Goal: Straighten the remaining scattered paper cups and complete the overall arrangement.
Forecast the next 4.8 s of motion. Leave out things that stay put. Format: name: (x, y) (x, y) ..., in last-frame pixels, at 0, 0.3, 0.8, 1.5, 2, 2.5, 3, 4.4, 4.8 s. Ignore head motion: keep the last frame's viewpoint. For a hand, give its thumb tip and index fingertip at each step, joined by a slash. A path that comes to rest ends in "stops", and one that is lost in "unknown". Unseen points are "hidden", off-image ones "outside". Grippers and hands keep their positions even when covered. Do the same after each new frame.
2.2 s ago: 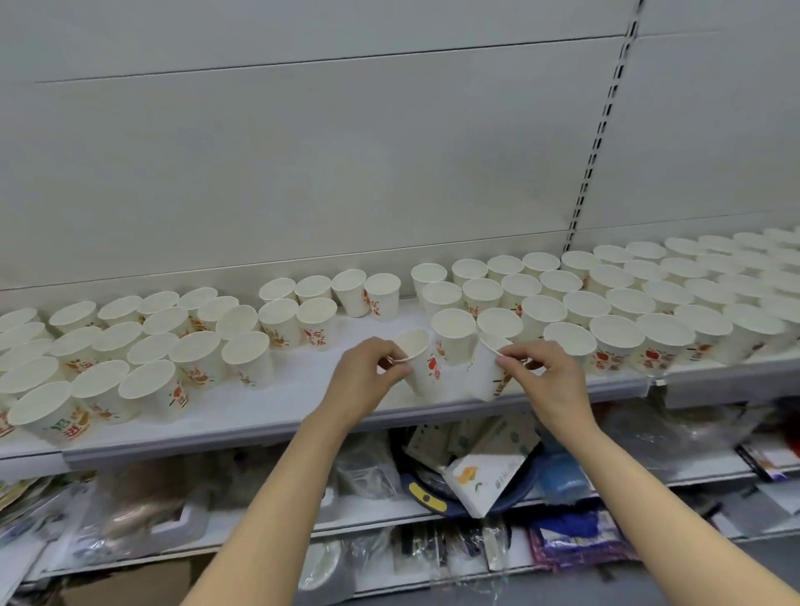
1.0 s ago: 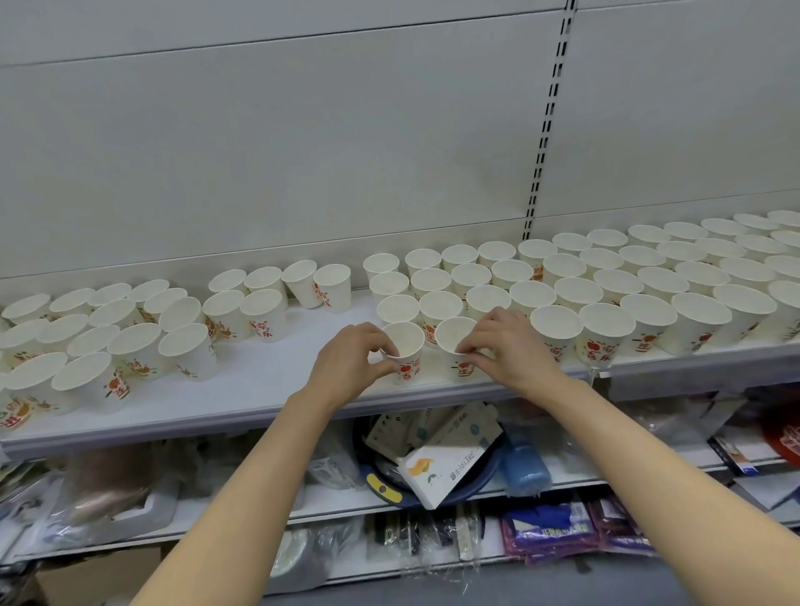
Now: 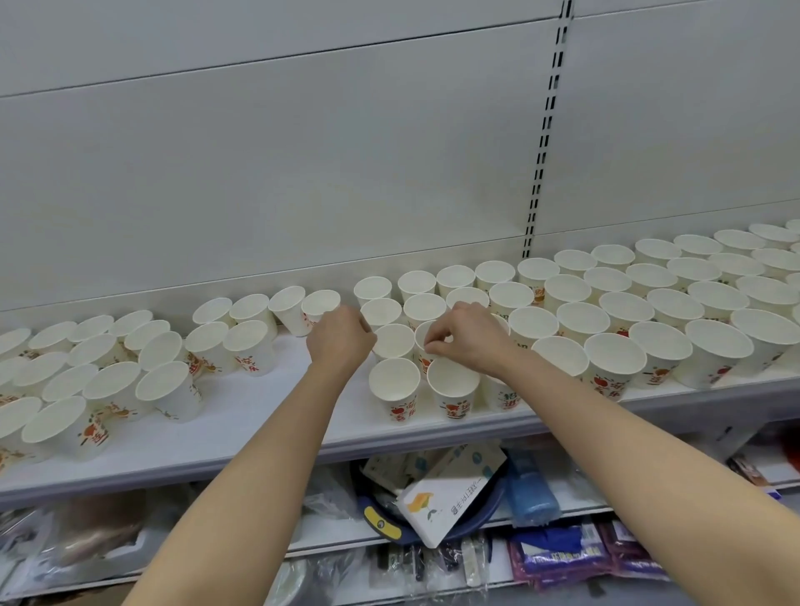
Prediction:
white printed paper cup: (395, 387) (395, 387) (396, 390) (396, 401) (393, 389) (366, 390) stops
white printed paper cup: (209, 346) (209, 346) (209, 346) (209, 346) (209, 346) (209, 346) (209, 346) (212, 348) (264, 342)
white printed paper cup: (250, 346) (250, 346) (250, 346) (250, 346) (250, 346) (250, 346) (250, 346) (255, 347) (333, 335)
left hand: (362, 339)/(365, 341) (403, 355)/(399, 344) (407, 395)/(395, 390) (437, 345)/(439, 340) (406, 402)/(399, 392) (272, 334)/(277, 337) (291, 305)/(294, 308) (209, 348)/(218, 347) (279, 341)/(284, 338)
right hand: (428, 341)/(427, 346) (436, 354)/(440, 349) (443, 392)/(448, 391) (447, 401)/(452, 397) (446, 399)/(451, 390) (352, 335)/(355, 335) (321, 312)/(323, 315) (254, 353)/(254, 348) (332, 331)/(330, 334)

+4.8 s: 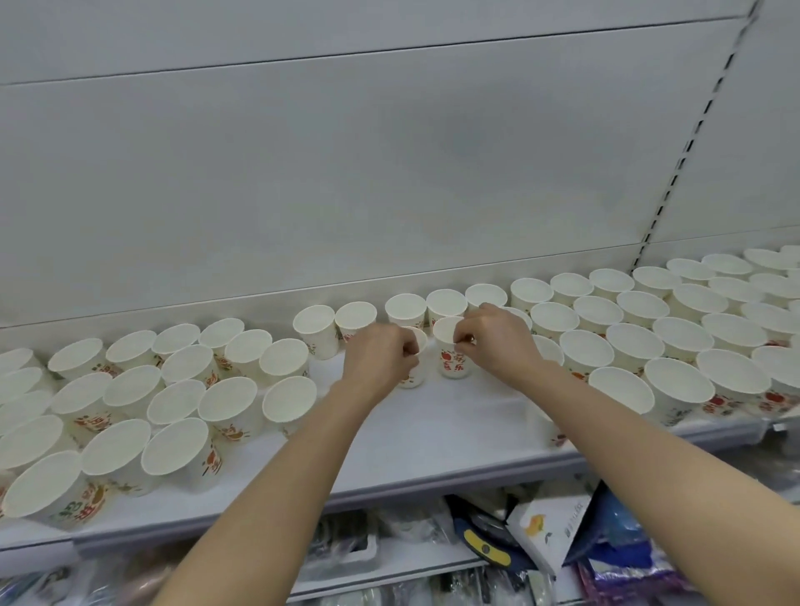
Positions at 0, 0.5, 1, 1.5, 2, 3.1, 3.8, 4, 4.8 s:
white printed paper cup: (411, 356) (432, 347) (423, 347) (410, 349) stops
white printed paper cup: (451, 346) (463, 341) stops
white printed paper cup: (290, 405) (290, 405) (290, 405) (290, 405) (290, 405) (305, 374) (317, 365) (321, 364) (331, 360)
white printed paper cup: (284, 360) (284, 360) (284, 360) (284, 360) (284, 360) (340, 379) (350, 367) (353, 364) (362, 356)
left hand: (410, 354)/(412, 351) (429, 353)/(430, 348) (432, 348)/(426, 343) (321, 329)/(310, 324) (319, 335)/(319, 329) (300, 372)/(302, 370) (321, 371)/(318, 364) (324, 365)/(321, 363) (329, 361)/(325, 359)
right hand: (464, 342)/(463, 346) (486, 358)/(484, 356) (465, 313)/(465, 317) (381, 327)/(379, 321) (376, 321)/(372, 326) (359, 392)/(353, 385) (366, 365)/(360, 359) (352, 364)/(363, 363) (351, 356)/(366, 350)

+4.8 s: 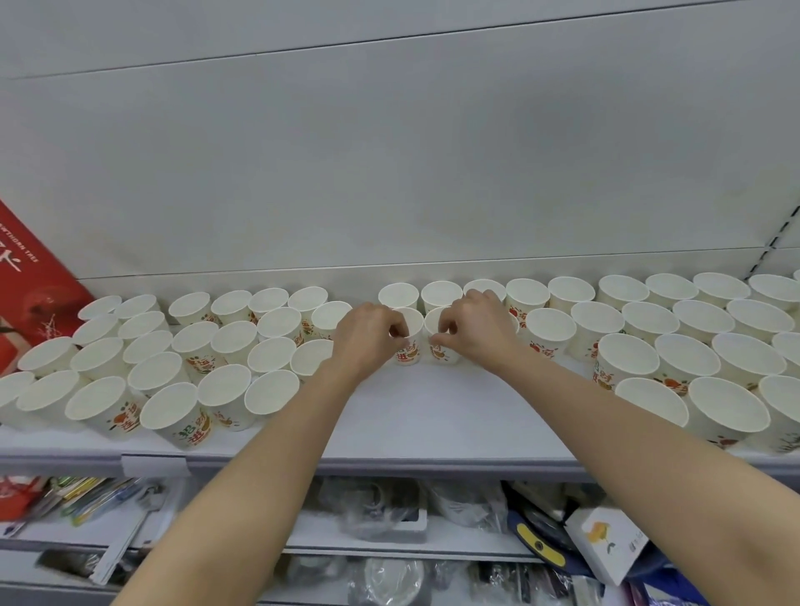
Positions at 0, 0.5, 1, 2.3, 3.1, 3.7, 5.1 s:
white printed paper cup: (493, 332) (493, 332) (493, 332) (493, 332) (493, 332) (504, 320) (494, 325)
white printed paper cup: (549, 332) (549, 332) (549, 332) (549, 332) (549, 332) (530, 319) (540, 324)
white printed paper cup: (271, 394) (271, 394) (282, 398) (501, 371) (508, 364) stops
white printed paper cup: (312, 359) (312, 359) (312, 359) (552, 375) (561, 372) stops
left hand: (406, 336)/(403, 334) (403, 336)/(400, 326) (291, 398)/(281, 385) (500, 371)/(498, 369) (472, 335)/(485, 325) (486, 327)/(487, 327) (389, 342)/(390, 322)
right hand: (429, 333)/(443, 330) (440, 337)/(441, 336) (388, 369)/(389, 366) (571, 382)/(575, 381) (579, 330)/(567, 328) (524, 321)/(532, 329) (443, 355)/(441, 335)

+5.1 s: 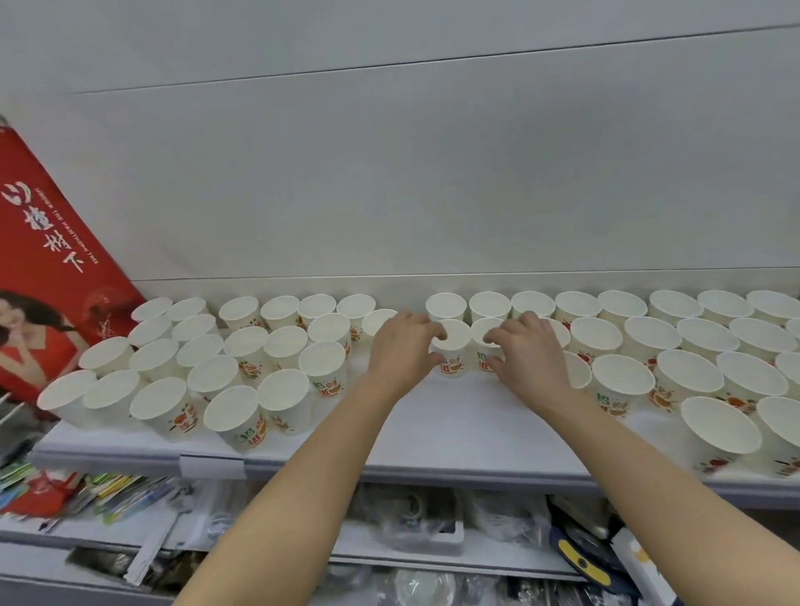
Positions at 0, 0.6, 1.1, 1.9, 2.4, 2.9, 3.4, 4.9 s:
white printed paper cup: (324, 367) (324, 367) (332, 366) (449, 382) (448, 383) stops
white printed paper cup: (378, 325) (378, 325) (380, 334) (489, 387) (490, 386) (503, 375) stops
white printed paper cup: (286, 400) (286, 400) (286, 400) (286, 400) (286, 400) (286, 400) (286, 381) (572, 426)
white printed paper cup: (329, 331) (329, 331) (329, 331) (329, 331) (329, 331) (329, 331) (329, 331) (639, 435)
left hand: (444, 351)/(443, 332) (418, 344)/(416, 330) (328, 371)/(323, 368) (456, 375)/(452, 374) (447, 387)/(445, 380) (336, 397)/(331, 381) (279, 387)/(276, 390) (594, 426)/(584, 413)
right hand: (495, 366)/(494, 346) (471, 341)/(476, 335) (394, 350)/(392, 341) (496, 399)/(501, 396) (492, 398)/(500, 396) (463, 389)/(467, 389) (362, 366)/(360, 356) (655, 442)/(659, 441)

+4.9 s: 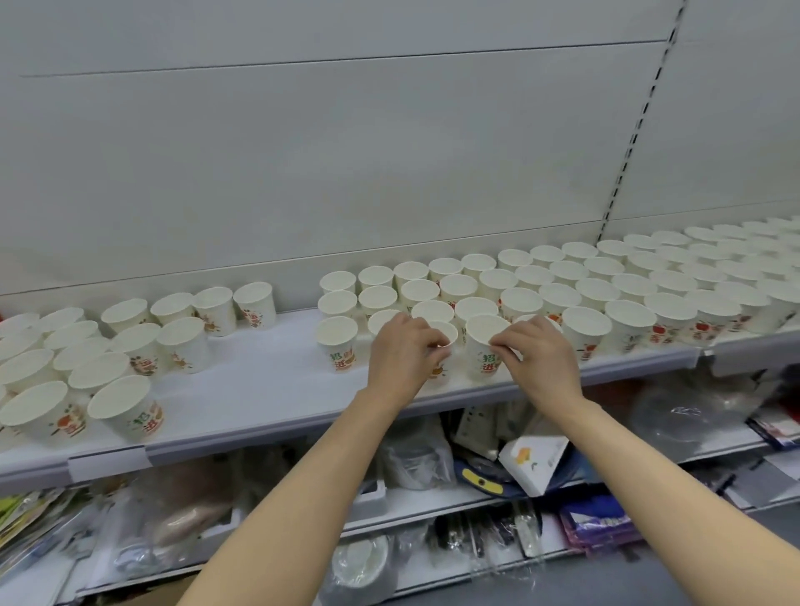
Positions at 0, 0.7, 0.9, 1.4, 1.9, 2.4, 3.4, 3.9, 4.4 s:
white printed paper cup: (126, 407) (126, 407) (126, 407) (126, 407) (192, 380) (208, 369) (267, 308) (270, 304) hidden
white printed paper cup: (255, 304) (255, 304) (255, 304) (255, 304) (255, 304) (253, 303) (300, 298) (295, 296) hidden
white printed paper cup: (185, 344) (185, 344) (185, 344) (185, 344) (185, 344) (185, 344) (185, 344) (185, 344) (194, 322)
left hand: (452, 343)/(446, 337) (455, 363)/(445, 357) (442, 355)/(429, 342) (155, 411)/(133, 397) (171, 385)/(165, 387) (195, 369)/(195, 367) (251, 307)/(260, 306) (257, 304)/(263, 291) (176, 324)/(179, 327)
right hand: (496, 347)/(497, 344) (487, 353)/(489, 346) (471, 341)/(473, 335) (330, 371)/(333, 372) (263, 319)/(261, 310) (262, 299)/(260, 301) (316, 290)/(309, 295) (303, 290)/(300, 289) (234, 308)/(228, 304)

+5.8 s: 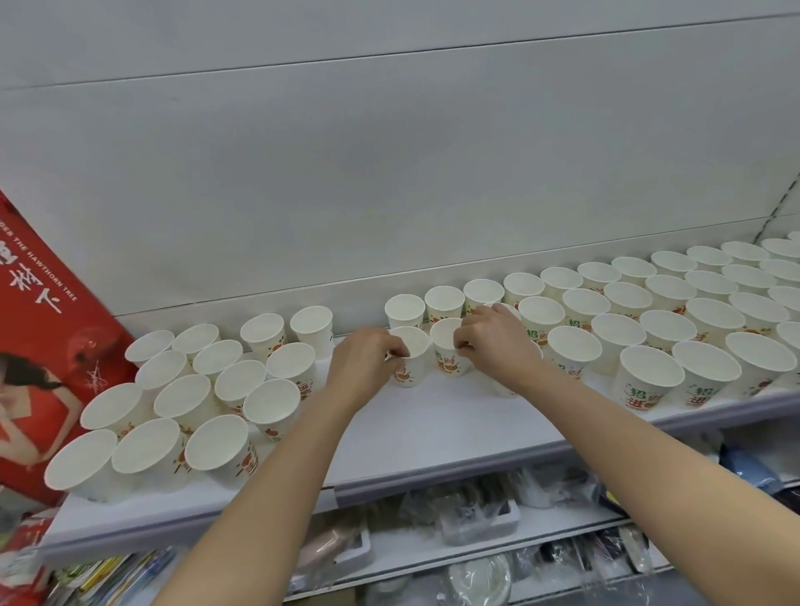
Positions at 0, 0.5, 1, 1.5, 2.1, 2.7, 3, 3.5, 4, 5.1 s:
white printed paper cup: (272, 407) (272, 407) (272, 407) (274, 393) (274, 404) (533, 399) (562, 398) (558, 399) (559, 401) (547, 400)
white printed paper cup: (292, 367) (292, 367) (292, 367) (292, 367) (322, 377) (595, 406) (614, 392) (610, 392) (614, 397) (602, 397)
left hand: (399, 357)/(407, 354) (410, 352)/(413, 349) (391, 365)/(390, 352) (274, 408)/(274, 404) (274, 410)/(272, 405) (538, 399)/(537, 394) (569, 396)/(565, 391) (553, 409)/(549, 392) (560, 405)/(551, 398) (237, 461)/(228, 458)
right hand: (472, 354)/(470, 356) (462, 345)/(466, 349) (452, 347)/(454, 340) (350, 389)/(350, 385) (327, 390)/(331, 387) (597, 410)/(600, 404) (616, 398)/(614, 392) (613, 407)/(613, 399) (614, 405)/(611, 396) (309, 423)/(308, 418)

